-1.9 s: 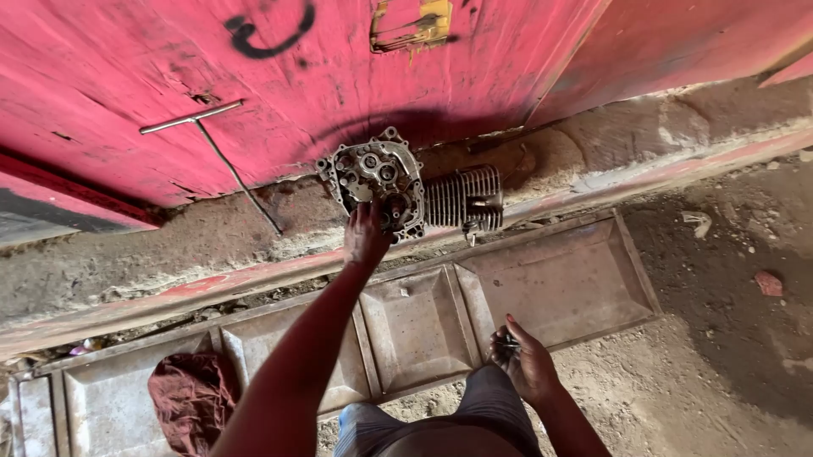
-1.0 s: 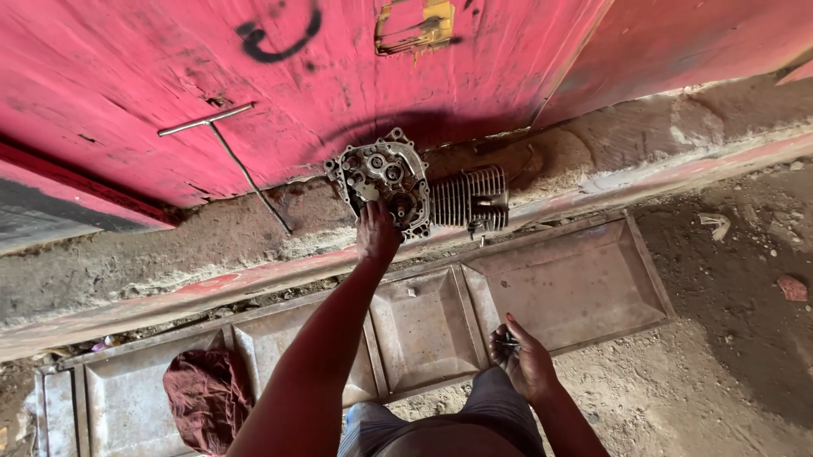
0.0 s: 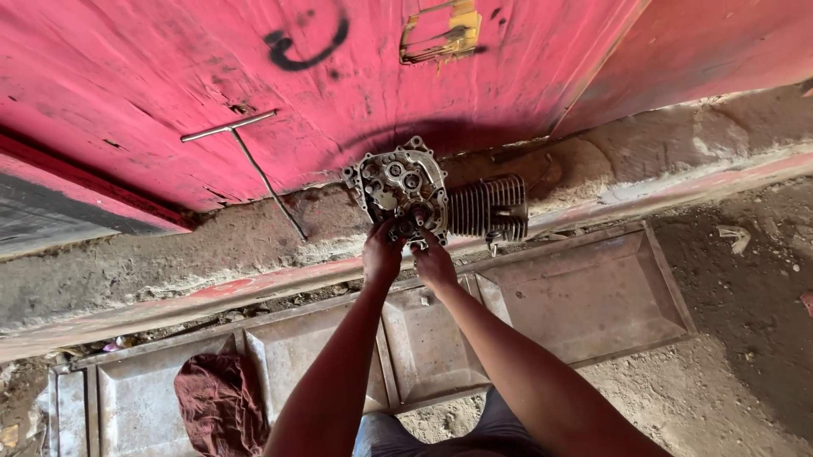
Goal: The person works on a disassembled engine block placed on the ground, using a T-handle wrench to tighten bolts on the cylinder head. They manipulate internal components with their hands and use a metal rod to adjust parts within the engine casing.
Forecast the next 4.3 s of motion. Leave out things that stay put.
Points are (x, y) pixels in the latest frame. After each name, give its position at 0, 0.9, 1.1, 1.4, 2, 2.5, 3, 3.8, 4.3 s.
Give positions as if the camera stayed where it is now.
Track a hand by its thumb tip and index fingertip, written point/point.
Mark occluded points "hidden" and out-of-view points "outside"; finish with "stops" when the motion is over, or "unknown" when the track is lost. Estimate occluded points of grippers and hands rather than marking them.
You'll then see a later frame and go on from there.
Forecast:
dark metal oil pump with gear: (404, 230) (403, 226) (400, 226) (399, 230) (398, 235) (404, 313) (416, 295) (381, 307) (384, 307)
left hand: (405, 241)/(397, 221) (400, 241)/(397, 216) (394, 238)/(392, 213) (397, 233)/(392, 215) (400, 234)/(389, 225) (392, 301)/(395, 296) (391, 303)/(398, 266) (371, 334)/(377, 272) (353, 342)/(375, 269)
right hand: (410, 247)/(416, 229) (410, 244)/(415, 230) (406, 239)/(410, 233) (409, 237)/(413, 234) (404, 245)/(409, 241) (423, 311)/(424, 298) (443, 294)/(431, 275) (387, 360)/(394, 315) (498, 327)/(490, 322)

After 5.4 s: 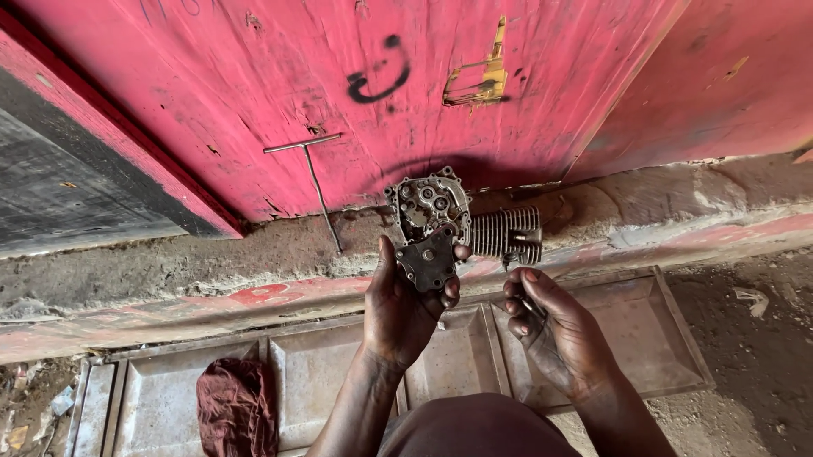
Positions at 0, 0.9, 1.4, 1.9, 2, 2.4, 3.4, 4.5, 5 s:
dark metal oil pump with gear: (427, 260) (449, 257) (456, 253) (457, 255) (448, 256) (443, 258) (434, 259) (434, 240) (431, 222)
left hand: (383, 240)/(449, 233) (409, 243)/(455, 226) (471, 288)/(444, 228) (414, 244)/(463, 216) (411, 241)/(456, 221) (391, 238)/(437, 219) (370, 247)/(431, 222) (375, 221)/(431, 210) (375, 202)/(429, 195)
right hand: (531, 281)/(518, 281) (480, 278)/(471, 251) (464, 285)/(463, 246) (475, 280)/(485, 308) (478, 284)/(473, 290) (478, 278)/(459, 242) (460, 280)/(446, 245) (459, 267)/(445, 244) (457, 250)/(445, 229)

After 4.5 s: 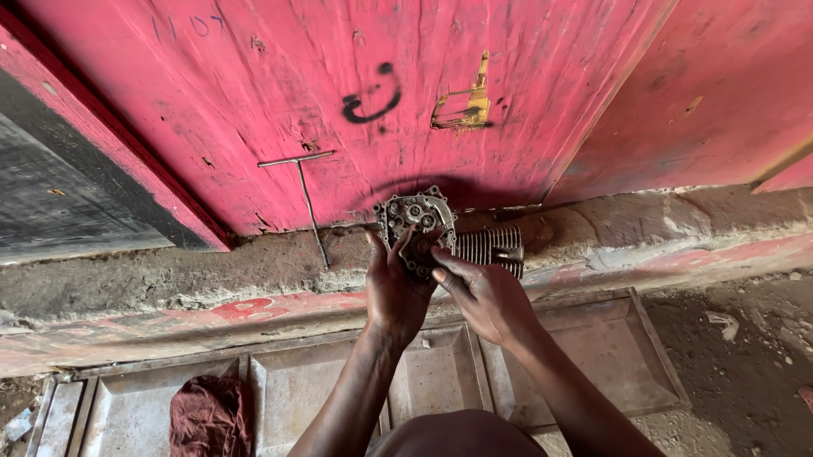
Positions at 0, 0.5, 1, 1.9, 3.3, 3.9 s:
dark metal oil pump with gear: (422, 253) (419, 236) (424, 252) (417, 250) stops
left hand: (367, 234)/(420, 224) (367, 216)/(418, 211) (380, 232)/(420, 231) (403, 238)/(410, 241) (401, 247)/(407, 241) (408, 243)/(414, 237)
right hand: (445, 279)/(433, 257) (444, 263)/(433, 243) (431, 278)/(418, 266) (441, 242)/(437, 237) (430, 271)/(425, 256) (429, 260)/(426, 243)

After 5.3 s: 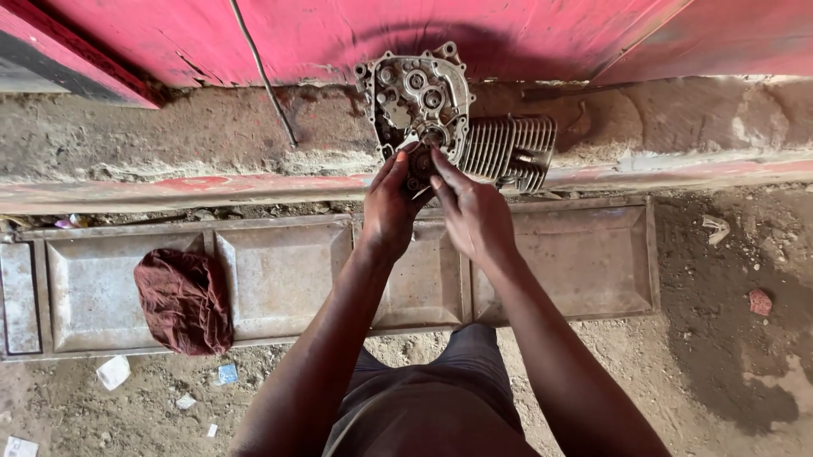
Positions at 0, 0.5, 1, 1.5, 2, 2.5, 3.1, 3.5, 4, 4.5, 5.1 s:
dark metal oil pump with gear: (420, 166) (414, 168) (411, 169) (398, 173) (368, 193) (376, 220) (364, 240) (364, 242) (367, 243) (372, 235) (424, 200)
handful of metal bolts: hidden hidden hidden hidden (495, 230) (477, 168) (458, 105) (453, 84) (446, 111) hidden hidden
left hand: (402, 154)/(413, 143) (395, 155)/(407, 145) (393, 154)/(405, 143) (380, 159)/(393, 146) (346, 183)/(359, 171) (356, 212)/(369, 199) (343, 232)/(353, 219) (343, 235)/(353, 223) (348, 236)/(356, 224) (357, 224)/(364, 212) (404, 183)/(425, 169)
right hand: (440, 184)/(437, 156) (425, 197)/(423, 176) (434, 189)/(423, 157) (423, 202)/(408, 179) (507, 199)/(491, 209) (458, 135)/(456, 121) (453, 93)/(459, 84) (447, 87)/(446, 77) (442, 116)/(441, 106) (458, 155)/(458, 157) (445, 209)/(441, 186)

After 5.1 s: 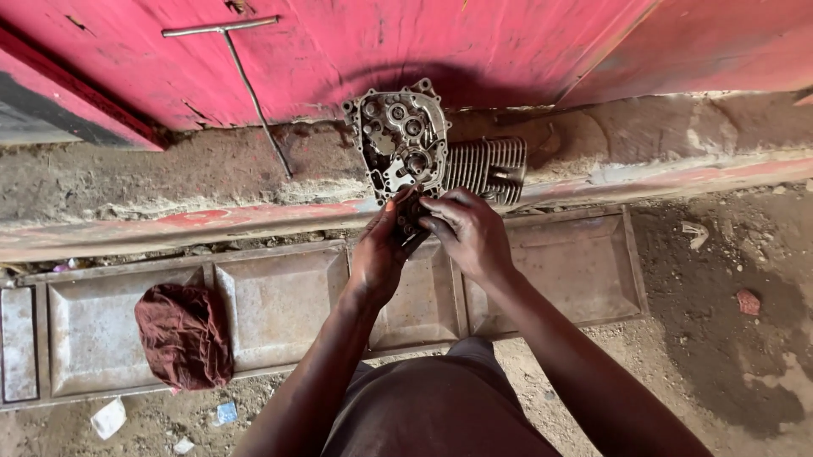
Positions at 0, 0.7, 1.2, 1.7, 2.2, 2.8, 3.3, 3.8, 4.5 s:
dark metal oil pump with gear: (410, 217) (408, 222) (400, 214) (403, 223) (408, 229) stops
left hand: (391, 203)/(410, 190) (391, 204)/(405, 192) (380, 198)/(395, 186) (386, 210)/(400, 199) stops
right hand: (430, 224)/(425, 204) (425, 226)/(415, 214) (421, 236)/(411, 224) (421, 239)/(406, 225) (430, 226)/(421, 213) (420, 242)/(408, 231) (422, 228)/(411, 216) (433, 235)/(423, 224) (432, 243)/(424, 234)

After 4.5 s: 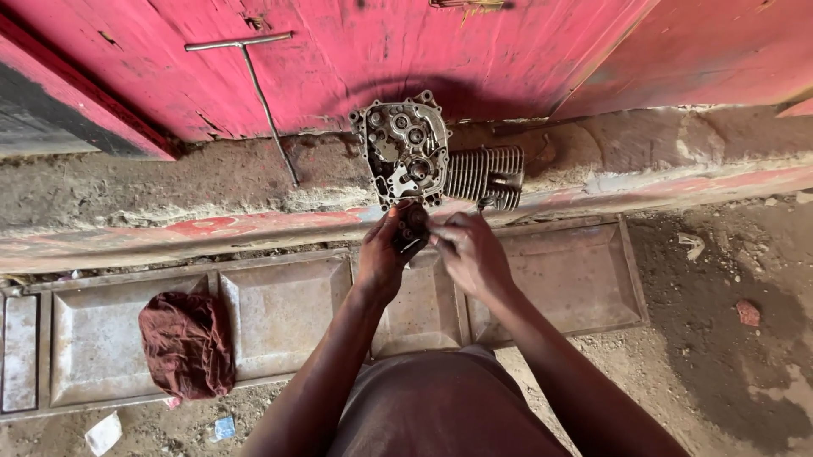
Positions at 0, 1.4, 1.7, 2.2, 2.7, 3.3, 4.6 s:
dark metal oil pump with gear: (412, 226) (412, 232) (413, 232) (415, 229) (414, 229) (417, 230) (410, 200)
left hand: (394, 209)/(406, 204) (400, 213)/(410, 206) (399, 213)/(409, 207) (404, 215)/(415, 208) (398, 213)/(409, 206) (403, 212)/(414, 207) (388, 188)/(408, 176)
right hand: (435, 239)/(428, 231) (429, 245)/(418, 234) (431, 252)/(421, 245) (431, 234)/(421, 219) (436, 244)/(428, 236) (436, 230)/(428, 222) (425, 211)/(427, 187)

